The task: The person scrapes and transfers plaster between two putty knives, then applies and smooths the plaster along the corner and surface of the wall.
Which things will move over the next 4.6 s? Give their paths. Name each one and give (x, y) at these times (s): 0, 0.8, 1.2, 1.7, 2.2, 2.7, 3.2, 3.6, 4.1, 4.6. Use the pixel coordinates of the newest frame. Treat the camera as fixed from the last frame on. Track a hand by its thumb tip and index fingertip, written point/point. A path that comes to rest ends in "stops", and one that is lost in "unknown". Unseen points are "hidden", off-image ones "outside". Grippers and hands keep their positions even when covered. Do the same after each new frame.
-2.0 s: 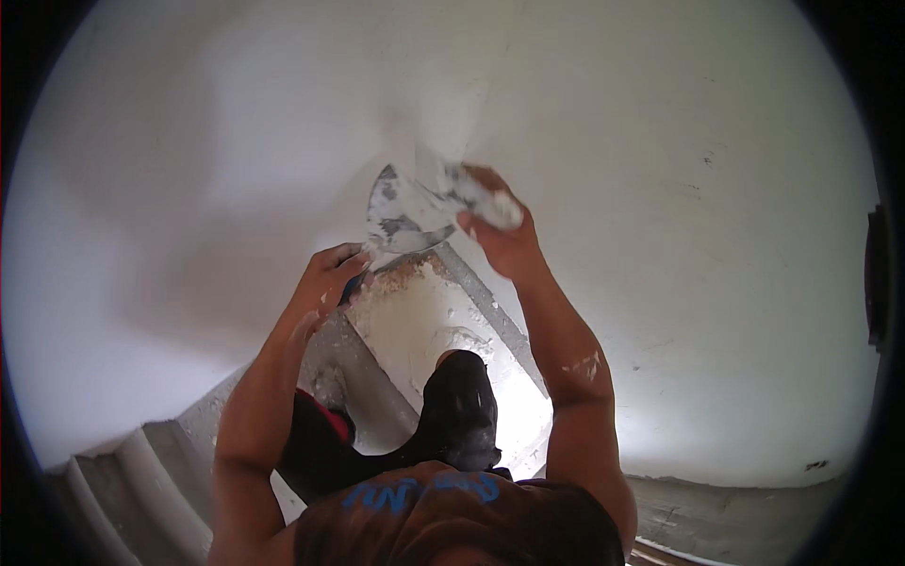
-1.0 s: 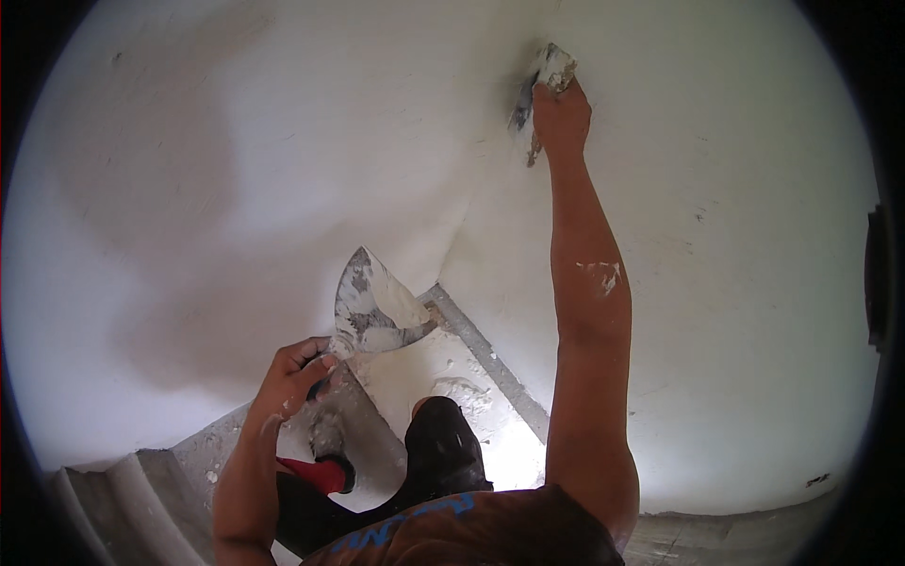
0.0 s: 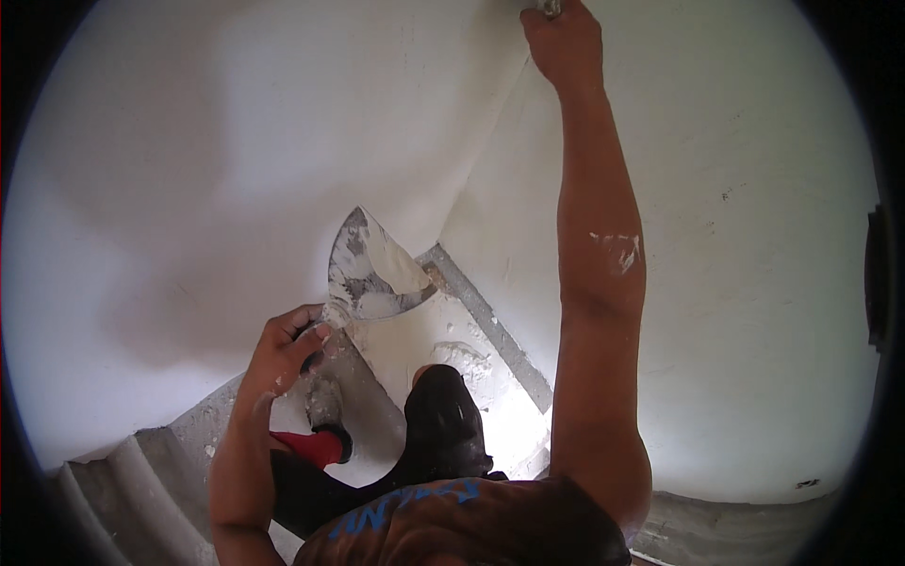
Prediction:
wide triangular putty knife with blue handle: (365, 277) (378, 277) (352, 255) (335, 257) (321, 276) (327, 276) (337, 264) (326, 250) (326, 279) (337, 278)
rectangular plaster-covered scraper: (546, 8) (511, 103) (503, 235) (461, 267) (482, 139) (492, 125) (404, 277) (476, 233) (426, 198) (437, 216)
left hand: (325, 329)/(334, 317) (337, 332)/(344, 326) (321, 304)/(331, 299) (319, 308)/(320, 299) (303, 326)/(302, 315) (306, 325)/(306, 316) (323, 317)/(321, 301) (311, 311)/(300, 292) (305, 333)/(296, 315) (315, 329)/(308, 311)
right hand: (532, 17)/outside (497, 125)/(524, 107) (501, 261)/(503, 235) (463, 282)/(455, 249) (463, 162)/(484, 139) (473, 149)/(491, 130) (439, 296)/(408, 268) (471, 253)/(479, 222) (418, 219)/(435, 188) (429, 238)/(438, 211)

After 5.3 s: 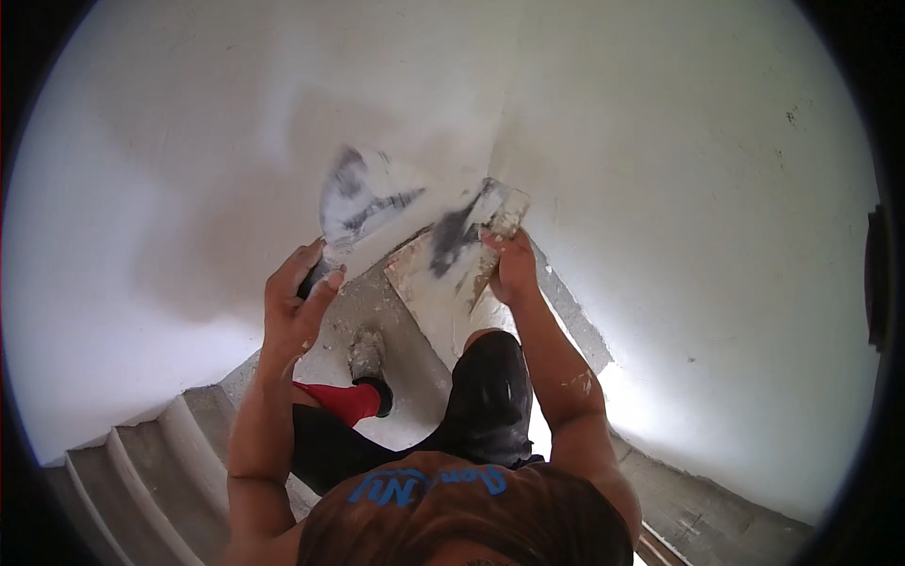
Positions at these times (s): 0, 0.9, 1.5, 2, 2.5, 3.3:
wide triangular putty knife with blue handle: (356, 209) (355, 253) (373, 234) (366, 240) (373, 247) (378, 245)
rectangular plaster-covered scraper: (474, 238) (513, 51) (538, 72) (521, 18) outside (485, 169)
left hand: (334, 271)/(335, 244) (326, 294)/(325, 263) (340, 282)/(340, 250) (335, 287)/(335, 254) (341, 289)/(341, 258) (341, 297)/(341, 263)
right hand: (480, 236)/(475, 218) (493, 79)/(523, 50) (513, 95)/(544, 60) (490, 43)/(535, 16) outside (479, 185)/(488, 154)

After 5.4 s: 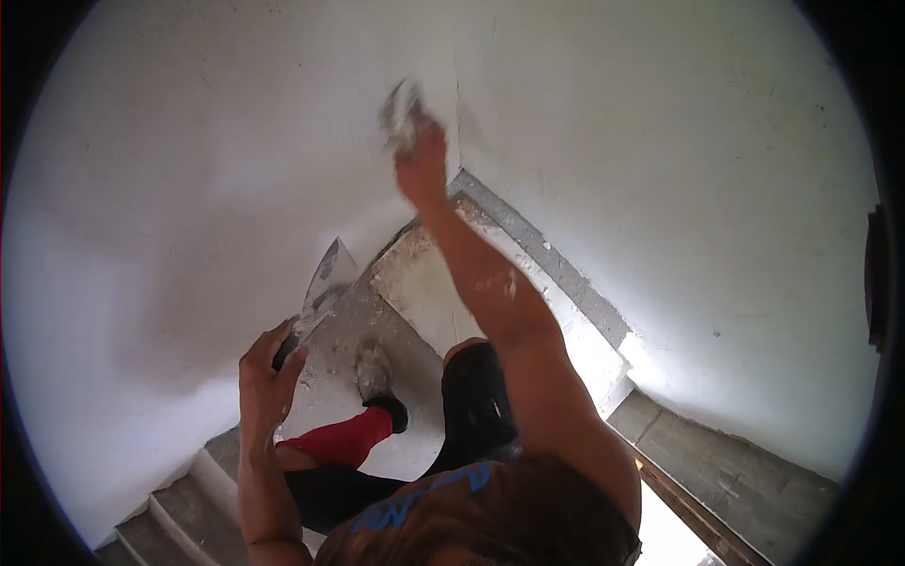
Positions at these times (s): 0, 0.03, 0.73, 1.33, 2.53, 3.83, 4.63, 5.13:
wide triangular putty knife with blue handle: (325, 290) (313, 295) (300, 302) (296, 308) (302, 307) (293, 291) (333, 306) (420, 346)
rectangular plaster-covered scraper: (404, 113) (375, 142) (435, 47) (433, 129) (414, 90) (523, 259) (519, 373) (568, 329)
left hand: (292, 359)/(283, 328) (291, 358)/(282, 328) (280, 366)/(269, 338) (278, 369)/(267, 342) (285, 373)/(273, 344) (278, 360)/(265, 334) (308, 356)/(295, 331) (395, 352)/(386, 354)
right hand: (402, 159)/(411, 122) (388, 177)/(394, 139) (418, 87)/(437, 58) (420, 162)/(443, 124) (405, 132)/(432, 84) (536, 281)/(526, 256) (517, 382)/(508, 371) (572, 340)/(577, 326)

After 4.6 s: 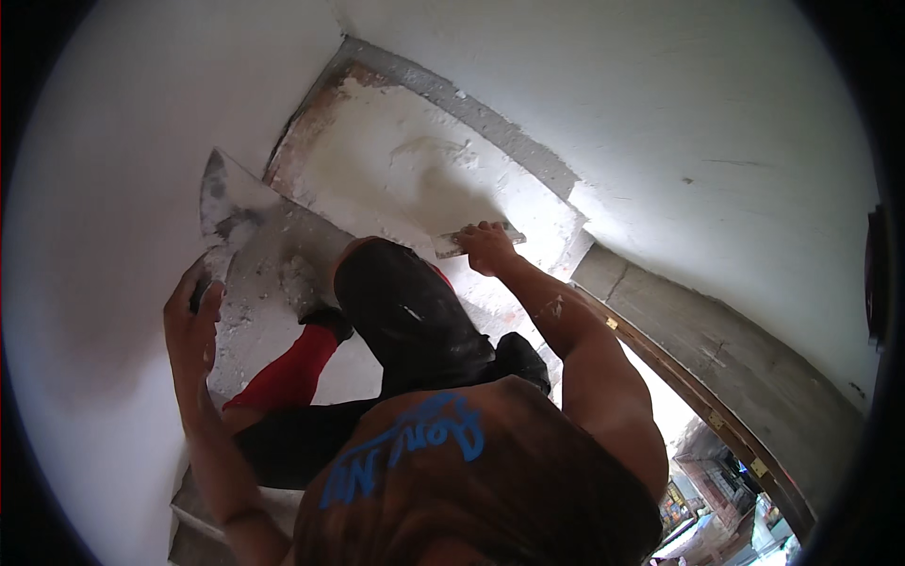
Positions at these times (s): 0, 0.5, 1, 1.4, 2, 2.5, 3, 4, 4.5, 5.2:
wide triangular putty knife with blue handle: (229, 215) (357, 230) (428, 244) (439, 206) (439, 158) (356, 182) (174, 257) (174, 347) (193, 339) (180, 307)
rectangular plaster-covered scraper: (474, 239) (522, 184) (470, 218) (488, 210) (508, 195) (428, 178) (390, 126) (352, 72) (345, 58) (354, 36)
left hand: (214, 283)/(200, 259) (330, 243)/(322, 248) (411, 262)/(402, 258) (406, 227)/(404, 232) (385, 188)/(384, 196) (311, 231)/(309, 175) (193, 274)/(162, 234) (206, 400)/(181, 387) (209, 412)/(178, 399) (200, 381)/(185, 376)
right hand: (473, 250)/(461, 239) (528, 196)/(533, 179) (470, 224)/(481, 220) (498, 230)/(491, 214) (511, 224)/(522, 197) (475, 164)/(451, 149) (427, 107)/(409, 91) (358, 60)/(358, 59) (344, 46)/(346, 49) (345, 59)/(349, 40)

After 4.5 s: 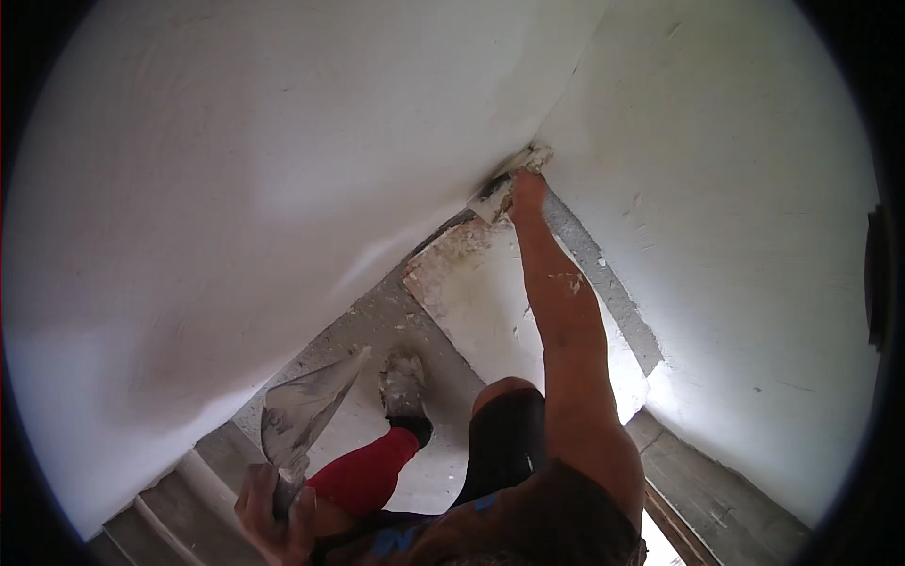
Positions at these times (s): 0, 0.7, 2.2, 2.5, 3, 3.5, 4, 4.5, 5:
wide triangular putty knife with blue handle: (297, 419) (309, 393) (300, 398) (281, 398) (295, 392) (293, 401) (314, 410) stops
rectangular plaster-covered scraper: (509, 181) (557, 185) (526, 160) (524, 156) (540, 180) (513, 217) (507, 207) (547, 186) (532, 145)
left hand: (291, 496)/(258, 473) (315, 480)/(283, 460) (303, 473)/(284, 445) (285, 476)/(259, 448) (299, 480)/(265, 440) (292, 489)/(251, 453) (310, 485)/(283, 450) (307, 482)/(284, 447) (302, 482)/(280, 451)
right hand: (514, 170)/(512, 171) (543, 205)/(550, 184) (511, 181)/(535, 155) (506, 177)/(531, 148) (528, 197)/(537, 183) (524, 212)/(532, 203) (513, 202)/(520, 194) (534, 192)/(548, 178) (507, 169)/(530, 140)

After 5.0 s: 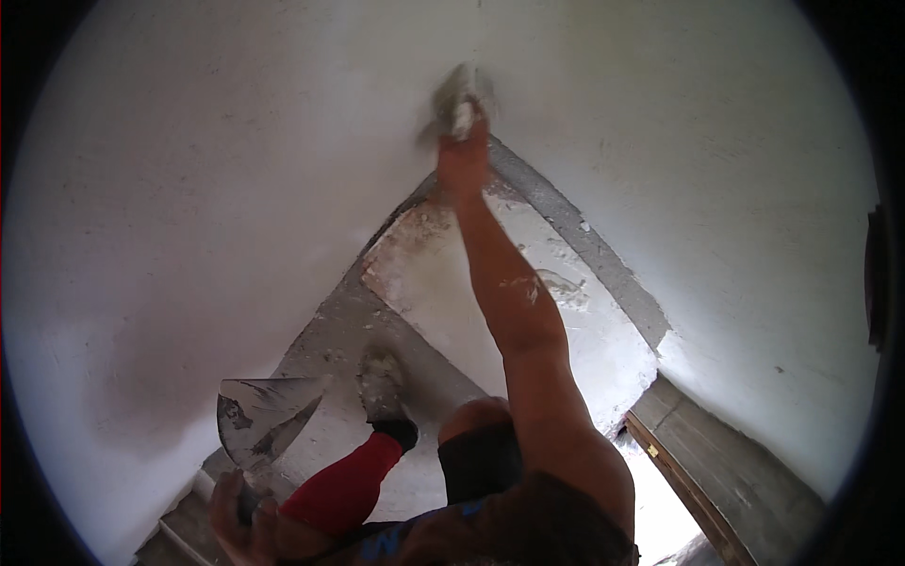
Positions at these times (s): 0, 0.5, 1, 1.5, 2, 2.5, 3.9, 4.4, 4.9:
wide triangular putty knife with blue handle: (260, 424) (261, 407) (255, 401) (264, 388) (257, 391) (263, 379) (255, 418) (271, 426) (273, 416)
rectangular plaster-covered scraper: (462, 108) (461, 94) (451, 96) (459, 60) (384, 80) (392, 79) (453, 143) (450, 175) (436, 191)
left hand: (259, 498)/(236, 469) (264, 494)/(236, 458) (254, 491)/(228, 455) (264, 484)/(239, 448) (258, 485)/(230, 451) (265, 484)/(238, 448) (254, 496)/(227, 465) (266, 510)/(234, 475) (268, 507)/(247, 477)
right hand: (439, 141)/(459, 103) (445, 132)/(480, 92) (440, 132)/(461, 85) (447, 111)/(481, 52) (383, 126)/(408, 63) (392, 133)/(410, 77) (442, 172)/(454, 142) (458, 164)/(463, 160) (425, 205)/(436, 171)

